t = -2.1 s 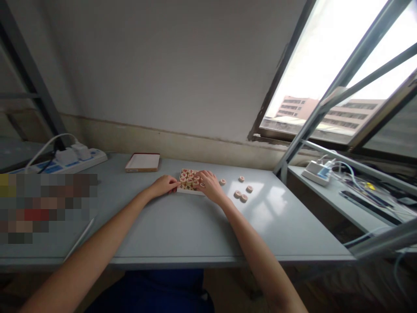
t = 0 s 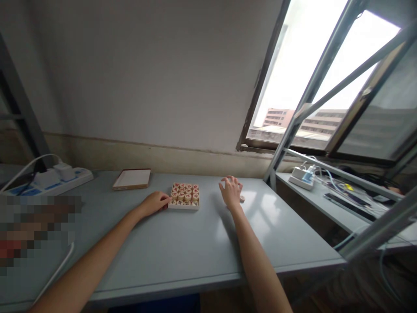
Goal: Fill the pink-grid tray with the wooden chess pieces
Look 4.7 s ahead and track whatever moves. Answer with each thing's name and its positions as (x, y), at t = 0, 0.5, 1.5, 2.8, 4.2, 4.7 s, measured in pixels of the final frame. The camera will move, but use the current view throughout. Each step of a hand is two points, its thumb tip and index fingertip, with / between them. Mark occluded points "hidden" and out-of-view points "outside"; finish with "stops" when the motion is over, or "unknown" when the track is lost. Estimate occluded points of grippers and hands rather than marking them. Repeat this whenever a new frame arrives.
round wooden chess piece: (229, 189) (227, 190) (176, 200) hidden hidden hidden
round wooden chess piece: (236, 209) (236, 209) (236, 209) (236, 209) hidden (190, 195)
right hand: (221, 183)/(222, 182) (227, 188)/(227, 189) (176, 204)/(174, 196) (223, 202)/(222, 199) unknown

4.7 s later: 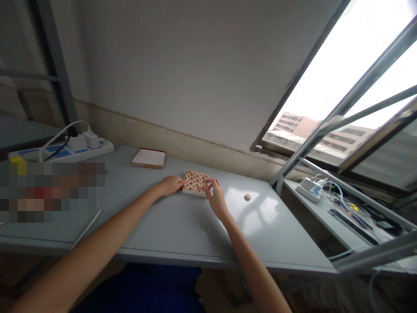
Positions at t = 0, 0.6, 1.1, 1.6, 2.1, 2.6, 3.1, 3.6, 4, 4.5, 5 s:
printed cardboard box lid: (149, 158) (149, 158) (149, 158) (152, 160) (153, 153) (190, 163) (202, 173) (199, 179) (200, 179) (201, 179) (196, 183)
round wooden chess piece: (248, 197) (248, 197) (244, 196) (208, 190) stops
left hand: (187, 183)/(179, 193) (186, 181)/(179, 192) (181, 174)/(177, 182) (151, 168)/(152, 165) (159, 162)/(158, 161) (182, 163)/(181, 162) (188, 170)/(190, 168) (187, 169)/(193, 175) (189, 169)/(191, 179) (193, 174)/(194, 173) (188, 181)/(185, 171)
right hand: (205, 189)/(205, 185) (210, 191)/(209, 190) (244, 195)/(241, 194) (208, 193)/(207, 187) (206, 193)/(205, 190) (214, 187)/(211, 183) (214, 193)/(212, 177) (218, 188)/(212, 182) (218, 190)/(212, 184) (219, 191)/(214, 182) (209, 197)/(205, 188)

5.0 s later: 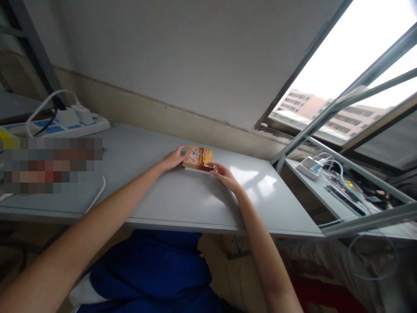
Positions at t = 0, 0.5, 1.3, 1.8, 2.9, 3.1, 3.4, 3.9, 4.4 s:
printed cardboard box lid: (199, 158) (202, 160) (204, 161) (203, 160) (217, 154) (199, 137) (142, 136) stops
left hand: (191, 156)/(187, 147) (196, 163)/(193, 144) (193, 163)/(193, 153) (192, 162)/(190, 150) (196, 167)/(201, 154) (185, 154)/(197, 142) (161, 143)/(156, 132) (182, 142)/(180, 132) (188, 143)/(190, 148)
right hand: (212, 172)/(208, 164) (211, 174)/(210, 167) (210, 179)/(212, 161) (210, 177)/(213, 160) (221, 164)/(228, 151) (212, 164)/(214, 152) (208, 168)/(207, 156) (217, 163)/(214, 156) (220, 157)/(217, 155)

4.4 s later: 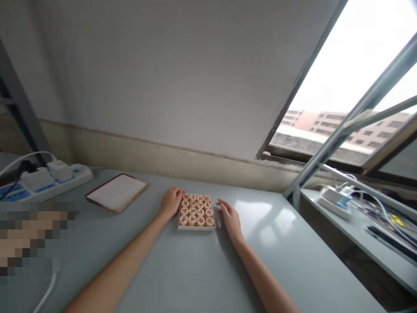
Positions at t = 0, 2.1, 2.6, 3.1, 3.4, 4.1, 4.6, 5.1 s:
round wooden chess piece: hidden hidden hidden hidden (209, 198) (219, 197) (226, 196) (235, 198)
right hand: (222, 204)/(218, 198) (210, 197)/(207, 193) (210, 198)/(208, 196) (209, 198)/(208, 196) (210, 198)/(211, 195) unknown

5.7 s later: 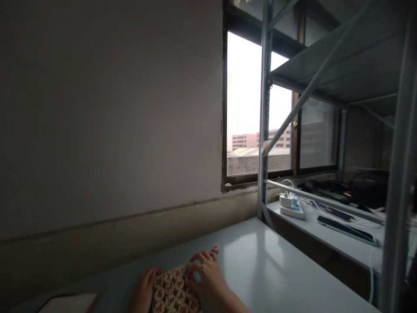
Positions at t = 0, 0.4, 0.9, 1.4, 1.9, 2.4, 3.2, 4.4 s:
round wooden chess piece: (189, 275) (190, 272) (217, 265) (221, 256) stops
round wooden chess piece: hidden hidden hidden hidden hidden (189, 288) (202, 273) (224, 262)
left hand: (155, 270)/(160, 275) (155, 269)/(159, 277) (155, 270)/(158, 277) (155, 270)/(159, 278) (156, 271)/(160, 276) (152, 278)/(158, 271) (154, 275)/(161, 275) (155, 275)/(161, 276)
right hand: (189, 280)/(188, 273) (188, 284)/(188, 272) (212, 259)/(214, 256) (219, 254)/(219, 252) (205, 264)/(205, 258) (188, 287)/(187, 281) (203, 279)/(206, 264) (189, 301)/(188, 299)

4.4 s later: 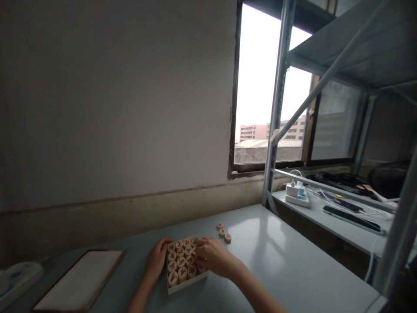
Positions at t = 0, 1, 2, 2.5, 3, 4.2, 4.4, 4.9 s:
round wooden chess piece: (200, 265) (223, 252) hidden hidden hidden hidden hidden hidden
round wooden chess piece: hidden hidden hidden hidden hidden (213, 223) (228, 223) (233, 227)
right hand: (197, 264)/(196, 263) (224, 257)/(222, 247) (219, 228)/(224, 214) (222, 232)/(214, 226) (235, 230)/(229, 223) (212, 226)/(212, 225) (228, 222)/(224, 220) (196, 253)/(185, 250)

